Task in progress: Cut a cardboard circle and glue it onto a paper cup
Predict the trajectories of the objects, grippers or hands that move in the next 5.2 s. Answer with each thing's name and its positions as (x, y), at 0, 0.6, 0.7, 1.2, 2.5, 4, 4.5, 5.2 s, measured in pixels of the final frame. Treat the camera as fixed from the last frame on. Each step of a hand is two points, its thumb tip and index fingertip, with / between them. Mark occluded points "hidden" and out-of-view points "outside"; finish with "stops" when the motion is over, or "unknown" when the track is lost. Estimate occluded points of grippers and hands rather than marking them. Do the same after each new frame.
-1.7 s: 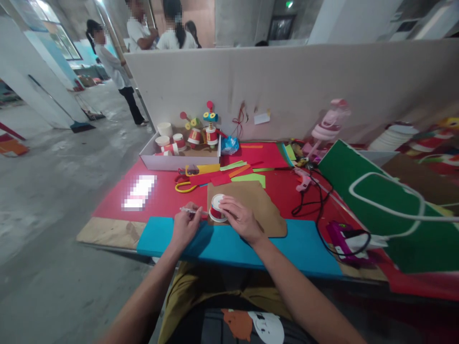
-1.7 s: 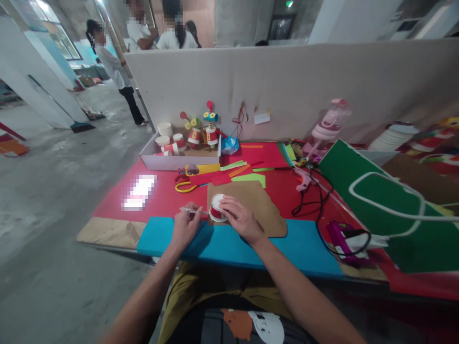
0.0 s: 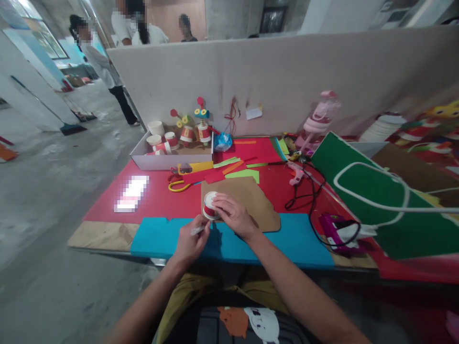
white pen: (199, 229) (216, 214) (234, 214) (244, 190) (203, 178) (238, 190) (239, 202) (234, 222)
left hand: (208, 224)/(208, 227) (218, 205)/(223, 204) (215, 207)/(221, 202) (204, 205)/(215, 208) (198, 205)/(214, 207) (200, 202)/(213, 206) (201, 205)/(214, 206) (201, 207)/(213, 207)
right hand: (216, 208)/(209, 205) (220, 205)/(212, 192) (220, 203)/(213, 193) (227, 185)/(223, 183) (201, 195)/(201, 194) (230, 195)/(228, 197) (231, 205)/(227, 205) (227, 218)/(225, 217)

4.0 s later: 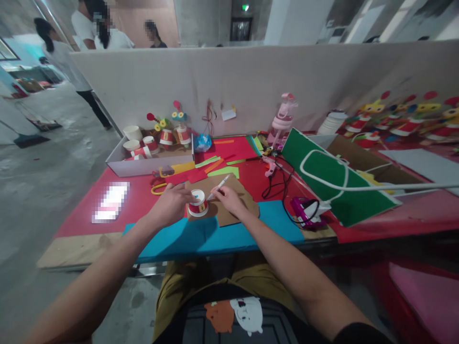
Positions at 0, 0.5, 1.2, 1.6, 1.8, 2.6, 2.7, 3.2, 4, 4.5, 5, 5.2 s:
white pen: (219, 186) (221, 197) (217, 216) (214, 225) (214, 226) (219, 228) (215, 229) (208, 228) (224, 215) (221, 217) (225, 213) (225, 212)
right hand: (213, 192)/(211, 194) (214, 201)/(211, 201) (211, 213)/(210, 212) (210, 217)/(209, 218) (209, 218)/(209, 219) (207, 223)/(208, 224) (205, 225)/(205, 225) (200, 224)/(199, 223) (213, 213)/(215, 217) (210, 215)/(210, 218) (213, 211)/(215, 216) (215, 209)/(217, 213)

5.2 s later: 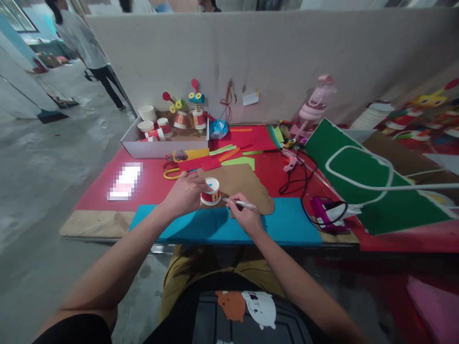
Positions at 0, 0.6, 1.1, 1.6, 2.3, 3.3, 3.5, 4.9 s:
red and white paper cup: (211, 191) (212, 190) (224, 172) (252, 156) (245, 155) stops
white pen: (241, 204) (248, 185) (254, 166) (267, 160) (262, 162) (262, 162) (262, 162) hidden
brown cardboard sheet: (236, 189) (236, 189) (236, 189) (236, 189) (230, 188) (215, 135) (231, 133) (255, 130)
yellow-handled scissors: (175, 173) (175, 173) (175, 173) (175, 173) (175, 173) (175, 173) (175, 173) (147, 130)
left hand: (199, 192)/(211, 192) (210, 193)/(213, 188) (226, 174)/(225, 156) (242, 157)/(241, 147) (203, 166)/(199, 166) (184, 144)/(185, 145) unknown
right hand: (229, 200)/(230, 203) (249, 181)/(241, 175) (255, 162)/(250, 160) (266, 163)/(266, 155) (237, 168)/(235, 167) (261, 153)/(255, 149) (242, 155)/(240, 147) (257, 150)/(260, 146)

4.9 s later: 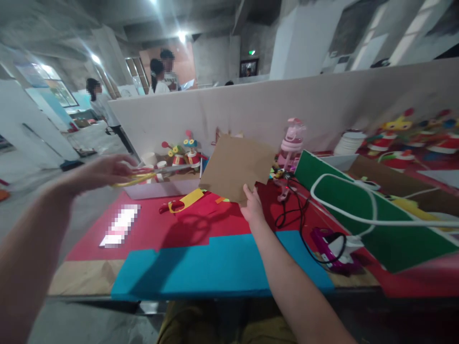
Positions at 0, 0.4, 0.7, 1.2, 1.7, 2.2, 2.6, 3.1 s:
brown cardboard sheet: (237, 168) (255, 161) (254, 160) (242, 160) stops
yellow-handled scissors: (141, 178) (200, 191) (203, 196) (207, 203) stops
left hand: (130, 180)/(137, 168) (211, 196)/(207, 194) (202, 204)/(202, 200) (204, 209)/(205, 207) stops
right hand: (245, 185)/(248, 181) (253, 185)/(253, 181) (247, 183)/(251, 181) (239, 185)/(245, 187) stops

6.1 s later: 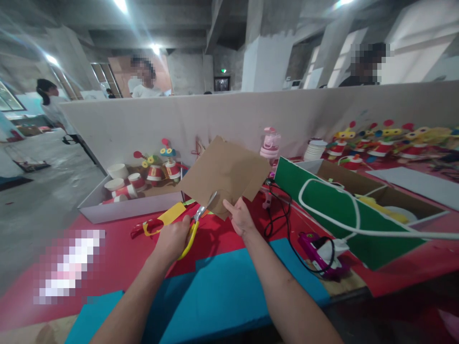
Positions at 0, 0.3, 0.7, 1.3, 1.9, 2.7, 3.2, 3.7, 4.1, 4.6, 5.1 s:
brown cardboard sheet: (224, 176) (223, 178) (223, 178) (222, 179) (222, 180) (219, 182) (220, 183) (219, 185) (215, 188) (215, 189) (211, 185)
yellow-handled scissors: (195, 223) (196, 225) (196, 226) (196, 226) (192, 225) (196, 228) (195, 226) (193, 230) (194, 232) (195, 233) (192, 229)
right hand: (223, 199)/(228, 191) (224, 199)/(228, 190) (222, 201)/(226, 192) (223, 202)/(226, 189) (225, 202)/(227, 186) (224, 204)/(223, 193) (227, 205)/(226, 194) (227, 207)/(225, 196) (225, 209)/(222, 200) (226, 211)/(222, 202) (222, 206)/(221, 199)

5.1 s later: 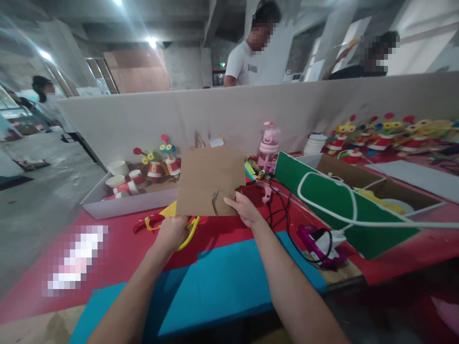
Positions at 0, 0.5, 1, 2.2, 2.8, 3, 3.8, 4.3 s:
brown cardboard sheet: (211, 181) (214, 186) (223, 184) (242, 167) (220, 173) (215, 172) (206, 168) (205, 168)
yellow-handled scissors: (194, 224) (186, 224) (186, 217) (199, 221) (200, 216) (198, 215) (192, 214) (193, 214)
left hand: (190, 222)/(186, 223) (185, 221)/(180, 224) (179, 220)/(178, 213) (197, 235)/(199, 231) (199, 229)/(197, 221) (195, 227)/(195, 220) (188, 224)/(187, 219) (191, 222)/(189, 218)
right hand: (223, 200)/(221, 193) (252, 180)/(244, 188) (243, 187)/(244, 186) (231, 190)/(232, 184) (214, 198)/(216, 189) (225, 194)/(226, 182) (225, 193)/(232, 184) (225, 192)/(232, 184)

